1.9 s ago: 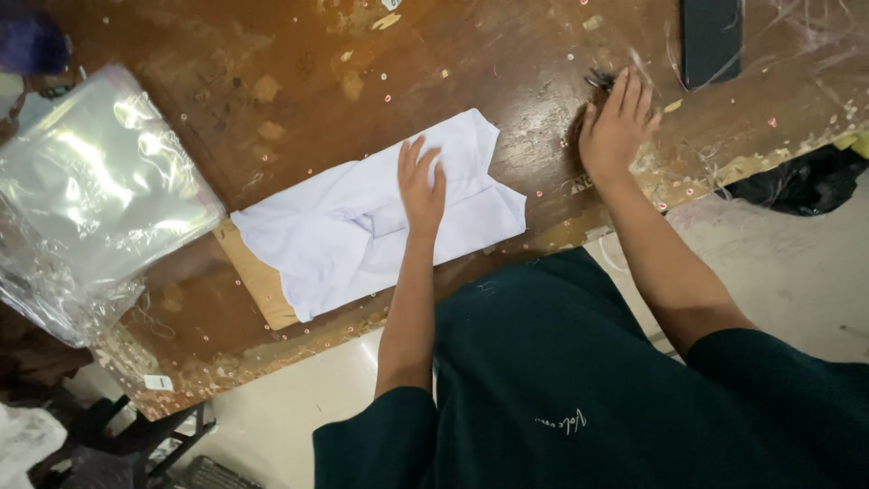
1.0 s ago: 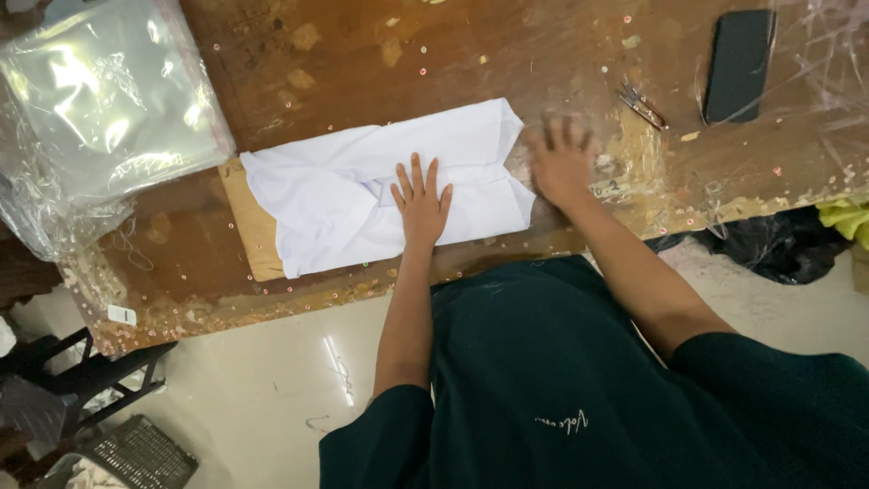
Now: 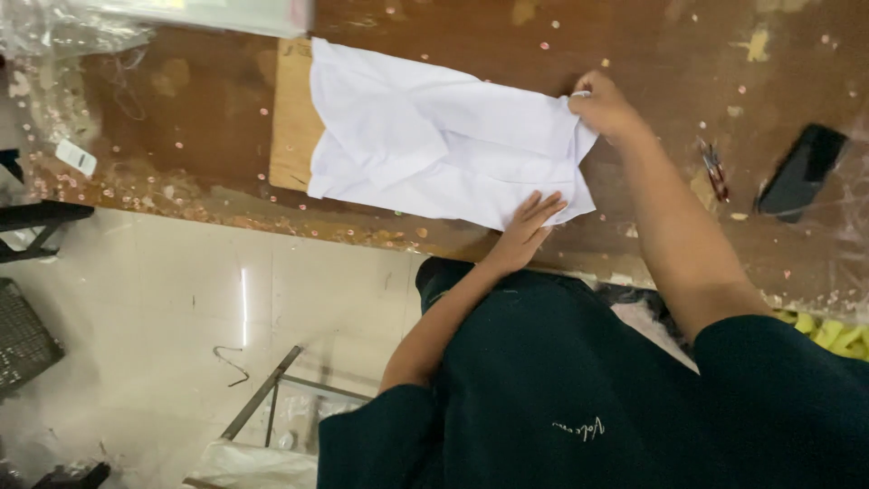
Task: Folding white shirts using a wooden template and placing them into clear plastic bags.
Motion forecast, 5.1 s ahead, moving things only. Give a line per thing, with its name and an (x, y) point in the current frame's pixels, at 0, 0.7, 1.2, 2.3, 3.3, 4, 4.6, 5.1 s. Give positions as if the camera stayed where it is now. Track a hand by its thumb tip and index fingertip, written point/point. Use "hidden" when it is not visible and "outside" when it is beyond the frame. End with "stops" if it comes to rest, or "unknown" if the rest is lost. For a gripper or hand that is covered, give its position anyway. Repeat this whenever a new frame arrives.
white collared shirt: (448, 140) (363, 135) (383, 142) (444, 175) (438, 90) (446, 119) (439, 142) (449, 181)
square wooden folding board: (292, 115) (292, 115) (292, 115) (488, 249) (518, 210) (637, 187) (632, 103) (632, 103)
left hand: (549, 225)/(564, 203) (292, 187)/(300, 183) (301, 181)/(298, 187) (399, 234)/(403, 216) (425, 106)/(419, 66) (425, 126)/(435, 98) (406, 185)/(367, 177) (416, 209)/(383, 178)
right hand: (575, 105)/(578, 97) (323, 39)/(299, 15) (374, 74)/(381, 71) (509, 265)/(501, 265) (548, 262)/(539, 263) (619, 266)/(621, 274) (483, 133)/(505, 121) (493, 172)/(521, 130)

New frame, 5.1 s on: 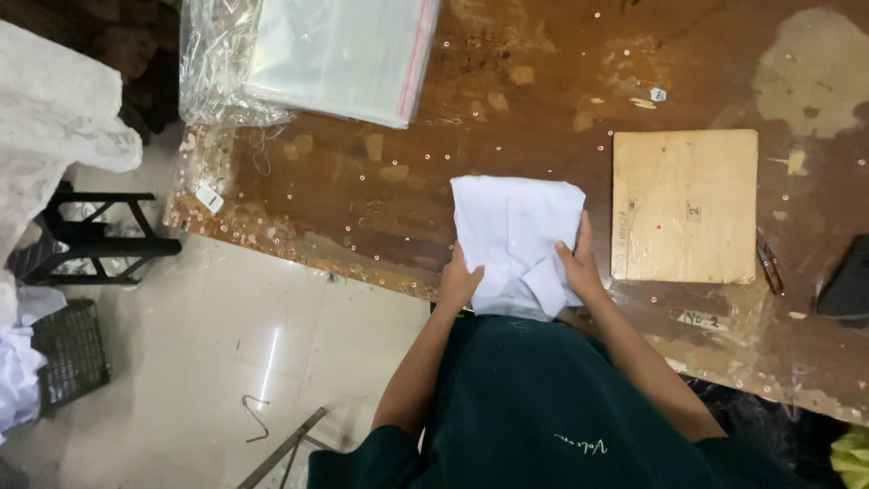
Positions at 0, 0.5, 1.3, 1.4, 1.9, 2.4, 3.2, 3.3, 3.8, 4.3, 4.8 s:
white collared shirt: (517, 244) (500, 212) (474, 172) (475, 179) (546, 222) (607, 280) (534, 235) (518, 214) (518, 184) (506, 195) (516, 161)
clear plastic bag: (339, 54) (339, 54) (325, 11) (323, 10) (460, 138) (471, 175) (506, 169) (506, 181) (511, 185) (514, 208) (534, 189)
left hand: (485, 266)/(458, 238) (488, 235)/(491, 238) (388, 94)/(384, 96) (385, 88)/(382, 93) (461, 231)/(460, 222) (525, 261)/(533, 231) (542, 272)/(560, 265) (550, 288)/(567, 280) (526, 312)/(542, 269) (477, 239)/(447, 212) (539, 213)/(531, 169)
right hand: (560, 239)/(585, 207) (499, 223)/(511, 231) (485, 193)/(495, 206) (486, 199)/(497, 210) (551, 237)/(559, 249) (601, 296)/(609, 313) (533, 281)/(543, 278) (521, 267)/(533, 262) (497, 223)/(509, 200) (498, 259)/(516, 230) (523, 226)/(521, 215)

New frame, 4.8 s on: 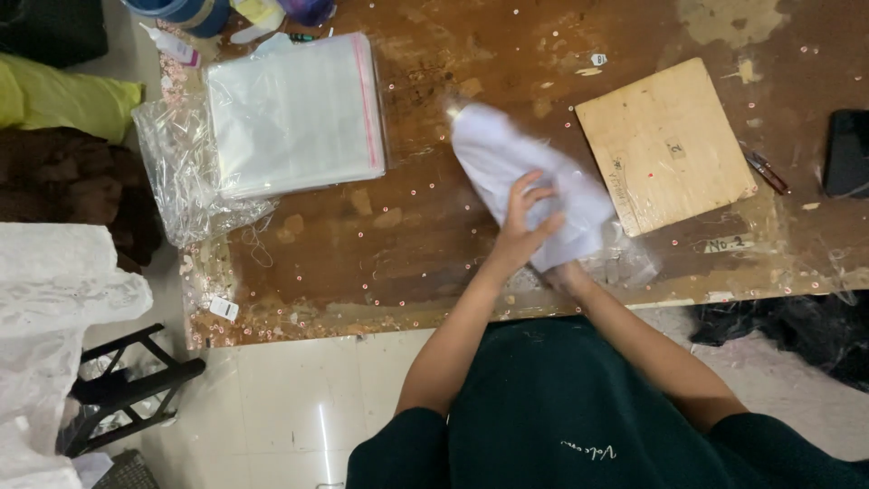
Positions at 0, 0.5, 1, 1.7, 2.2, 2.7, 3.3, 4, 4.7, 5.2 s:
white collared shirt: (532, 187) (524, 201) (484, 190) (484, 190) (484, 190) (484, 190) (436, 234) (450, 241) hidden hidden
clear plastic bag: (540, 197) (525, 207) (512, 196) (506, 190) (496, 198) (490, 205) (476, 220) (489, 240) hidden hidden
left hand: (555, 217)/(528, 179) (511, 295)/(468, 259) (486, 282)/(477, 271) (477, 274)/(482, 273) (430, 276)/(432, 261) (446, 286)/(443, 284) (442, 277)/(434, 260) (508, 346)/(520, 318) (451, 349)/(443, 327) (471, 482)/(442, 478)
right hand: (540, 231)/(531, 220) (571, 273)/(573, 265) (546, 276)/(550, 262) (498, 302)/(498, 296) (759, 284)/(760, 276) (570, 301)/(565, 265) (514, 274)/(510, 255) (502, 212)/(518, 187) (501, 149)/(496, 136) (437, 467)/(410, 458)

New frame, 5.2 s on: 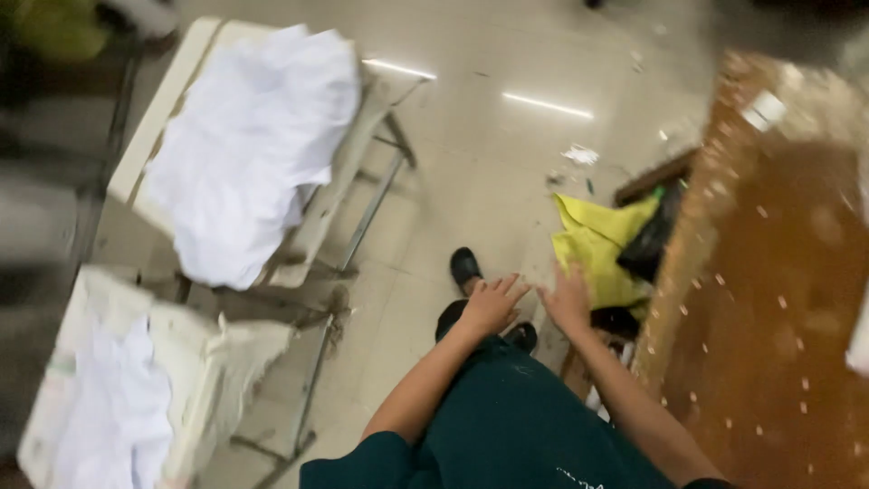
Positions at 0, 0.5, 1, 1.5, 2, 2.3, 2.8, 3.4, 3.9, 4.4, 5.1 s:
white collared shirt: (251, 149) (251, 149) (251, 149) (243, 130) (244, 105) (329, 81) (534, 232) outside outside (739, 468) outside
left hand: (516, 307)/(528, 280) (297, 254)/(284, 233) (249, 240)/(241, 219) (235, 249)/(228, 238) (168, 183)/(174, 185) (249, 105)/(249, 97) (458, 181)/(464, 177) outside/(623, 480) (705, 412)/(691, 408) (801, 402)/(834, 402) (840, 476)/outside
right hand: (539, 279)/(555, 256) (350, 188)/(359, 174) (316, 120)/(336, 118) (301, 91)/(302, 91) (321, 41)/(317, 43) (448, 57)/(448, 47) (602, 315)/(610, 304) outside outside outside outside

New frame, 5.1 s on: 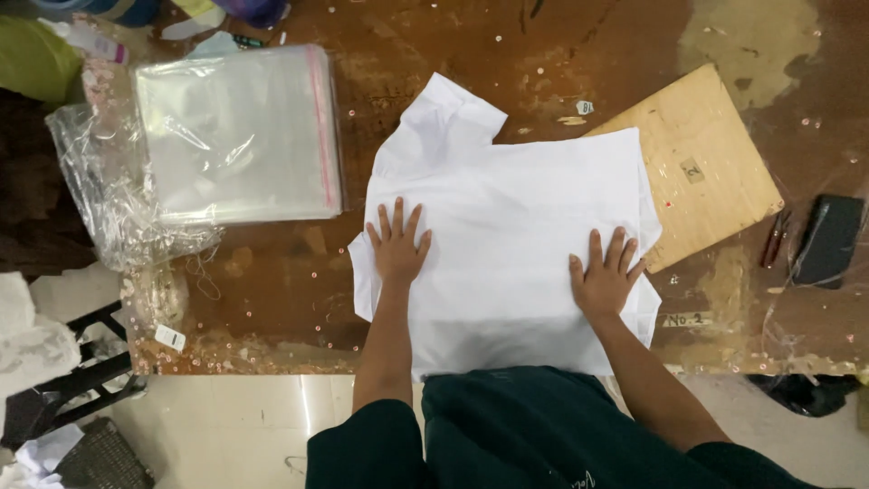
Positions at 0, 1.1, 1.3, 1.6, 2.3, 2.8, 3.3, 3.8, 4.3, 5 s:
square wooden folding board: (693, 166) (685, 161) (682, 174) (691, 170) (459, 193) (426, 273) (429, 262) (416, 234) stops
white collared shirt: (509, 244) (509, 244) (509, 244) (509, 244) (509, 244) (509, 244) (509, 244) (509, 244) (517, 244) (524, 224)
left hand: (429, 232)/(419, 205) (431, 263)/(423, 240) (431, 264)/(423, 241) (425, 276)/(420, 257) (340, 348)/(331, 331) (329, 331)/(323, 314) (337, 316)/(331, 300) (339, 351)/(336, 339) (425, 402)/(403, 379) (389, 312)/(390, 297)
right hand: (571, 257)/(595, 232) (698, 148)/(746, 135) (686, 159)/(732, 153) (701, 167)/(737, 168) (482, 207)/(500, 202) (377, 259)/(366, 237) (476, 371)/(475, 345) (579, 407)/(590, 382) (609, 394)/(587, 376) (612, 338)/(642, 336)

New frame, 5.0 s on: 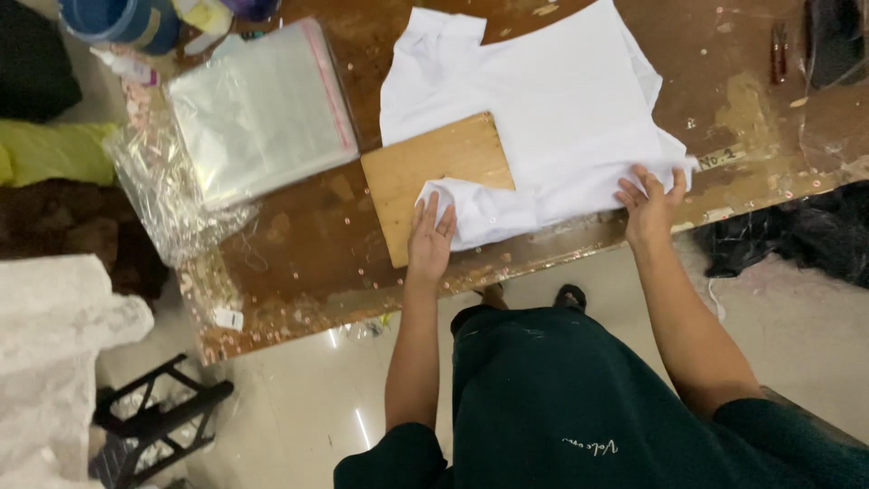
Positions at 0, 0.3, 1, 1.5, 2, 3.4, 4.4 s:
white collared shirt: (536, 129) (534, 135) (527, 130) (527, 131) (530, 125) (537, 168) (530, 173)
left hand: (428, 214)/(426, 203) (452, 231)/(448, 218) (467, 231)/(469, 206) (473, 207)/(474, 183) (463, 194)/(462, 187) (427, 186)/(426, 180) (434, 185)/(431, 174)
right hand: (651, 180)/(682, 173) (559, 228)/(567, 204) (648, 179)/(672, 143) (518, 193)/(506, 185) (522, 157)/(514, 156) (638, 118)/(629, 112) (634, 138)/(629, 132)

